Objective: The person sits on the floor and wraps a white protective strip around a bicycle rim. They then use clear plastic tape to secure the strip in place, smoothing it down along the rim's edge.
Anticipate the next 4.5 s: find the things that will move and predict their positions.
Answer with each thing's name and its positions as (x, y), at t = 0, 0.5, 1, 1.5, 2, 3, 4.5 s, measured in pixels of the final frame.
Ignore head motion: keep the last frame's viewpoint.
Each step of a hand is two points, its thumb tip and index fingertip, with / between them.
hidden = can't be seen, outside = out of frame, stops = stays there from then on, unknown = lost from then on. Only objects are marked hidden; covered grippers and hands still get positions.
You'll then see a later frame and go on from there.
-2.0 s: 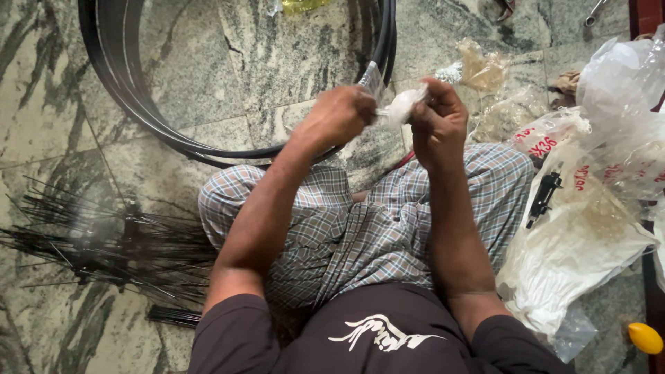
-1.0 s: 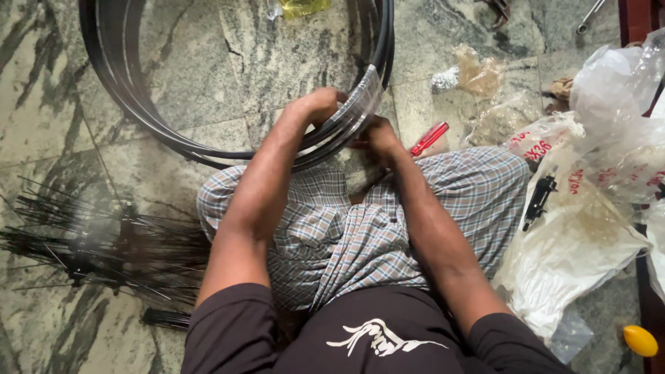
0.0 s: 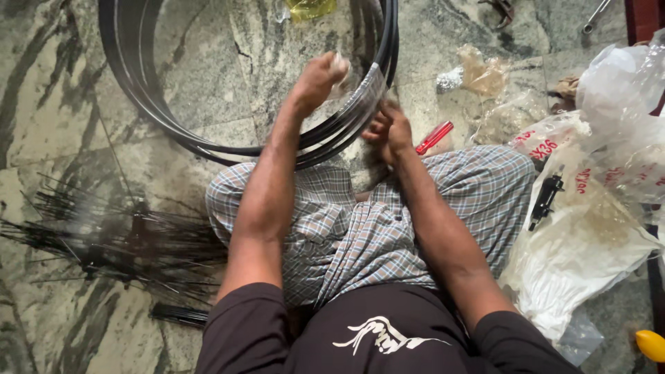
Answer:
crumpled clear plastic wrapping strip: (339, 71) (337, 69) (335, 66) (396, 84) (386, 109) hidden (347, 74)
left hand: (343, 71)/(344, 74) (338, 113)/(334, 113) (324, 49)/(333, 53) (388, 110)/(392, 70) (381, 100)/(377, 90) (335, 104)/(352, 91) (327, 54)/(331, 44)
right hand: (381, 103)/(375, 98) (385, 106)/(371, 108) (389, 107)/(396, 92) (390, 107)/(395, 96) (393, 117)/(393, 101) (373, 132)/(364, 110) (381, 106)/(392, 81)

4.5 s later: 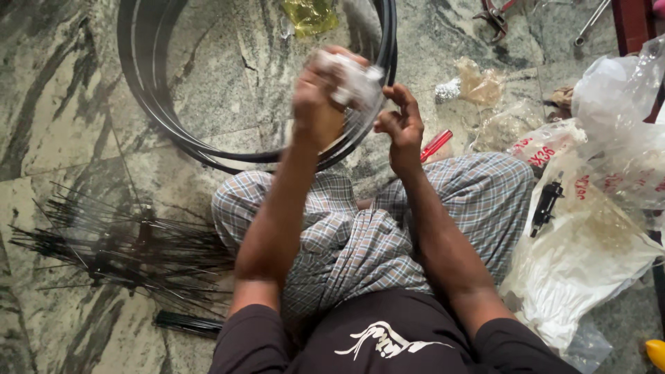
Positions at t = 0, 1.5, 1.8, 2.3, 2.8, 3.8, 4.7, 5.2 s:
crumpled clear plastic wrapping strip: (351, 81) (329, 81) (329, 97) (329, 118) hidden hidden (235, 36) (337, 74)
left hand: (332, 62)/(336, 54) (333, 85)/(335, 76) (344, 125)/(352, 115) (312, 99)/(315, 98) (335, 128)/(339, 133) (327, 117)/(327, 118) (235, 34)/(226, 35) (327, 70)/(324, 64)
right hand: (384, 113)/(395, 89) (370, 136)/(372, 121) (364, 141)/(358, 126) (371, 134)/(370, 130) (372, 133)/(370, 124) (372, 137)/(374, 116) (378, 128)/(380, 119) (364, 132)/(364, 122)

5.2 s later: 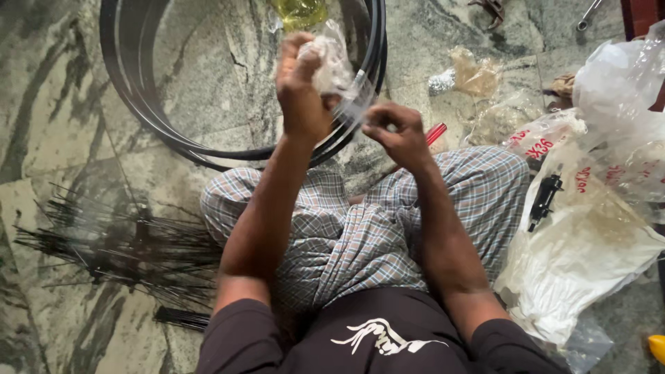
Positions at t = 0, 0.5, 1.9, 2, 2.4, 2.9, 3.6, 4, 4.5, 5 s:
crumpled clear plastic wrapping strip: (330, 62) (384, 132) (379, 144) (376, 146) (355, 127) (329, 104) (409, 104) (397, 155) (403, 134) (409, 111)
left hand: (319, 58)/(316, 51) (386, 141)/(389, 129) (339, 112)/(343, 124) (338, 116)/(342, 128) (353, 121)/(356, 112) (308, 81)/(310, 85) (387, 99)/(380, 97) (338, 96)/(337, 95) (347, 100)/(343, 91) (351, 99)/(346, 94)
right hand: (361, 124)/(360, 113) (395, 119)/(400, 104) (381, 127)/(386, 136) (382, 129)/(386, 133) (376, 121)/(370, 110) (383, 121)/(378, 93) (402, 119)/(397, 106) (390, 147)/(403, 138) (385, 123)/(387, 97) (410, 107)/(418, 94)

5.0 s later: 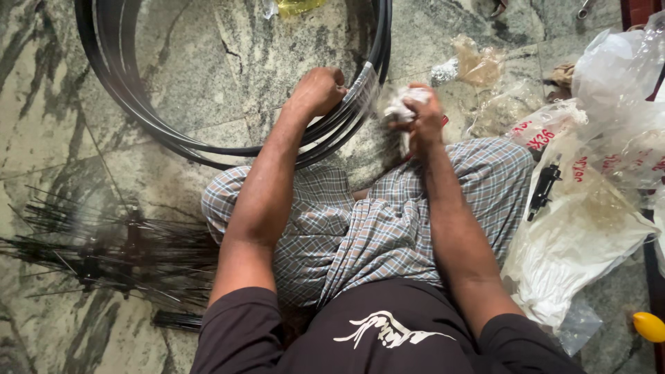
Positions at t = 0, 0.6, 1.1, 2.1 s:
crumpled clear plastic wrapping strip: (403, 105) (388, 112) (380, 115) (296, 25)
left hand: (345, 94)/(340, 90) (346, 93)/(340, 90) (346, 101)/(343, 96) (280, 41)/(280, 36)
right hand: (404, 101)/(411, 87) (393, 113)/(392, 104) (375, 117)/(381, 107) (377, 109)/(370, 108)

